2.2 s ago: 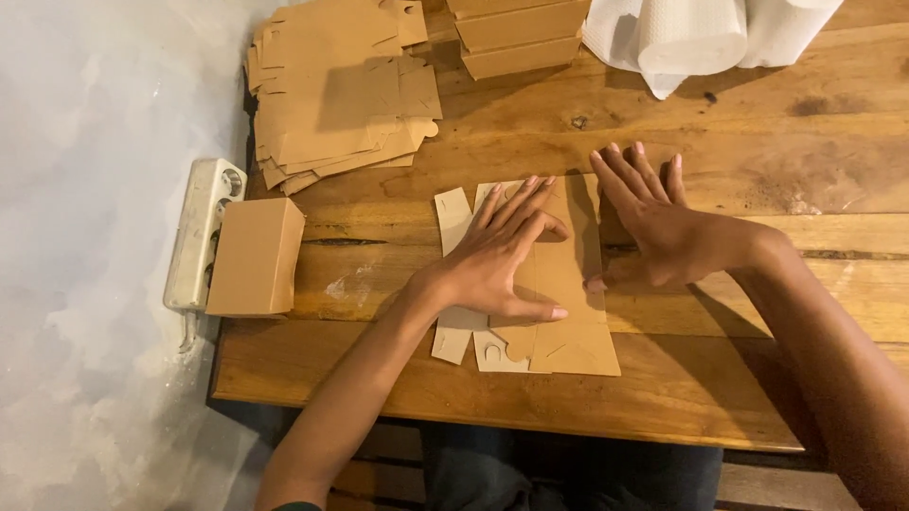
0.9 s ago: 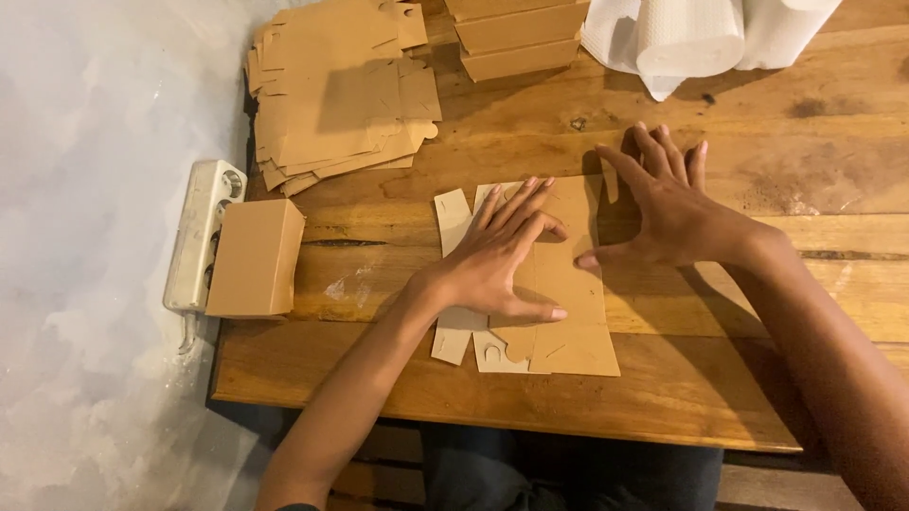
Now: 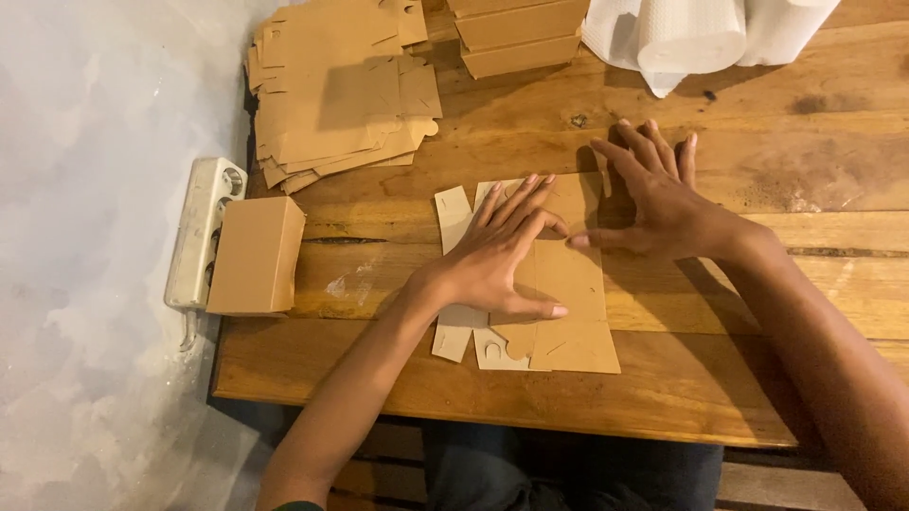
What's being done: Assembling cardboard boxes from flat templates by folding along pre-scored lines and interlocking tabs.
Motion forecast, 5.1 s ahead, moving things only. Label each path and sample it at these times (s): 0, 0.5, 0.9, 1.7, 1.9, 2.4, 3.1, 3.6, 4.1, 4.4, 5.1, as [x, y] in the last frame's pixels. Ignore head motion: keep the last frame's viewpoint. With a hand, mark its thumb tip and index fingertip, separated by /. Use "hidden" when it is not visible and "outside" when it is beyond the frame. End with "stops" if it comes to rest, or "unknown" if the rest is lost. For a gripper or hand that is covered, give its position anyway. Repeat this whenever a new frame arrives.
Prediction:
left hand: [563, 316]/[563, 238] [562, 317]/[563, 237] [563, 318]/[561, 241] [562, 319]/[555, 230] [563, 316]/[555, 229] [563, 317]/[555, 225] [564, 317]/[556, 226] [565, 318]/[556, 226] [567, 321]/[557, 218] [566, 322]/[557, 218] [565, 319]/[557, 227]
right hand: [580, 246]/[590, 142] [581, 246]/[604, 133] [583, 309]/[582, 145] [580, 256]/[593, 126] [580, 229]/[602, 122] [586, 254]/[586, 130] [586, 310]/[561, 165] [586, 304]/[563, 165] [592, 213]/[594, 144] [595, 237]/[597, 149] [594, 332]/[574, 180]

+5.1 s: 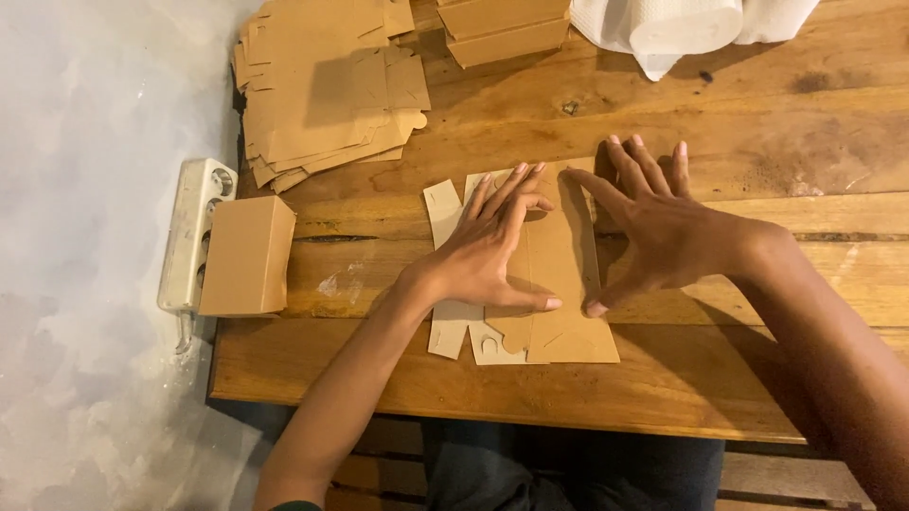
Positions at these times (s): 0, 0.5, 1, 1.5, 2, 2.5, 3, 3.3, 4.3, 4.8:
flat cardboard box template, brown with a white inside: [541, 264] [541, 263] [540, 263] [523, 266] [516, 266] [534, 268] [591, 263] [598, 263] [583, 272] [541, 278]
left hand: [559, 312]/[549, 218] [557, 309]/[549, 218] [557, 309]/[551, 216] [496, 211]/[480, 174] [492, 212]/[483, 210] [480, 170]/[519, 165] [556, 251]/[607, 220] [525, 215]/[577, 184] [469, 209]/[452, 203] [422, 146]/[450, 162]
right hand: [589, 325]/[566, 169] [585, 232]/[590, 129] [583, 249]/[582, 136] [583, 276]/[561, 155] [586, 213]/[610, 228] [615, 191]/[617, 229] [781, 91]/[737, 125] [844, 37]/[789, 79] [608, 266]/[586, 254] [535, 290]/[509, 259]

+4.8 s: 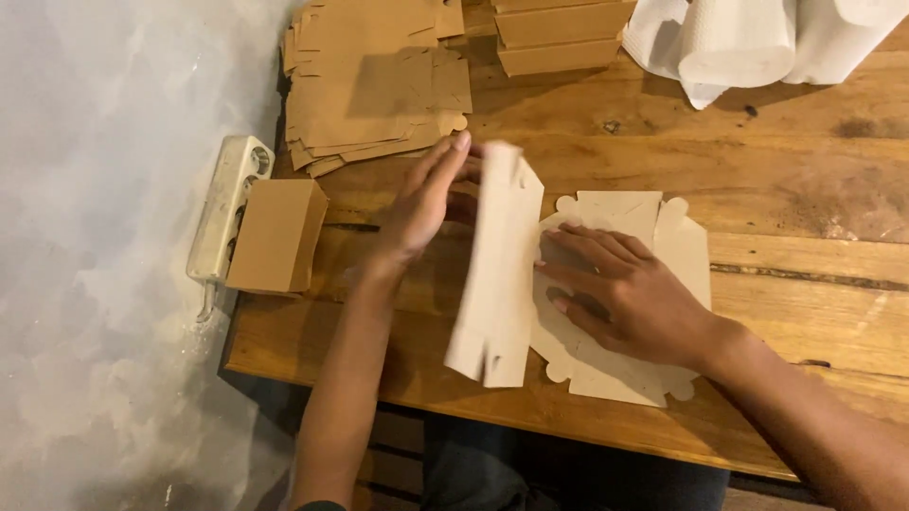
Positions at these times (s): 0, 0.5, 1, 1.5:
flat cardboard box template, brown with a white inside: [568, 291] [617, 296] [610, 297] [604, 298]
left hand: [469, 149]/[492, 167] [566, 255]/[575, 238] [548, 237]/[542, 195] [538, 315]/[556, 185]
right hand: [560, 302]/[537, 269] [731, 194]/[692, 182] [581, 316]/[588, 215] [579, 321]/[580, 215]

